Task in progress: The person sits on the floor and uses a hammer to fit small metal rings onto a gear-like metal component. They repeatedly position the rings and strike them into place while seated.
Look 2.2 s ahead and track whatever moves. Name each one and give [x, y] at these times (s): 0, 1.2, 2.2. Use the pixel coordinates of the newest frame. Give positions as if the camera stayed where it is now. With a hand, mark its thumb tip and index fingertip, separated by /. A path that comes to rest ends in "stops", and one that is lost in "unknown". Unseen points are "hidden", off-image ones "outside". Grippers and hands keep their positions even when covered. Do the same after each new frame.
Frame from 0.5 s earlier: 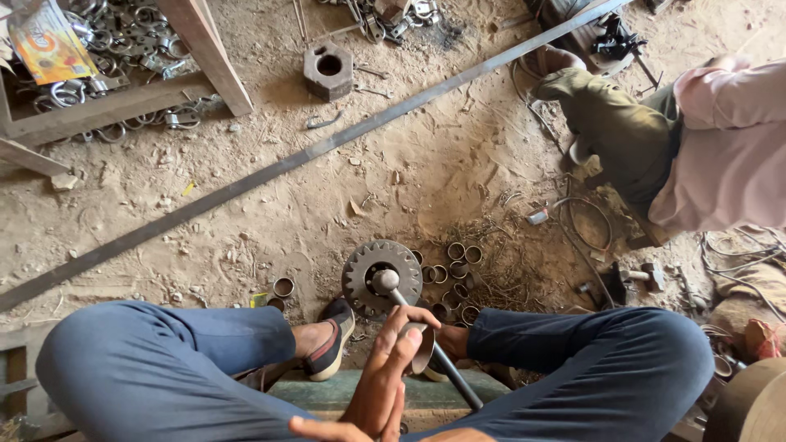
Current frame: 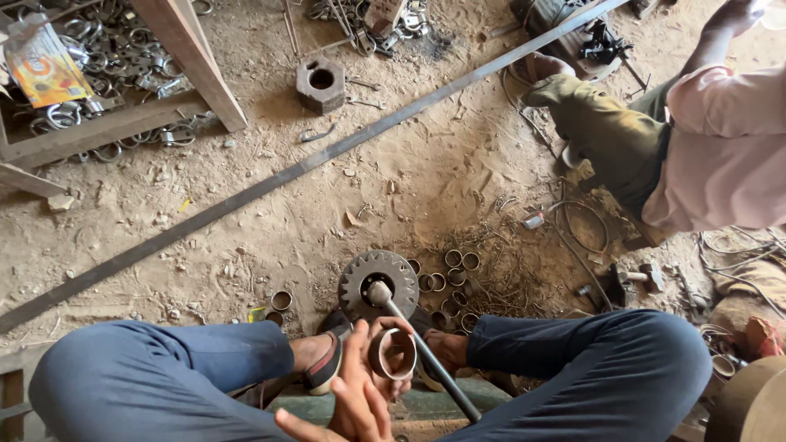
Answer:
wide shiny metal ring: [394, 354] [325, 322] [326, 308]
left hand: [369, 327]/[402, 328] [337, 337]/[348, 316] [294, 300]/[322, 286]
right hand: [410, 400]/[403, 385] [365, 407]/[336, 367] [357, 372]/[352, 359]

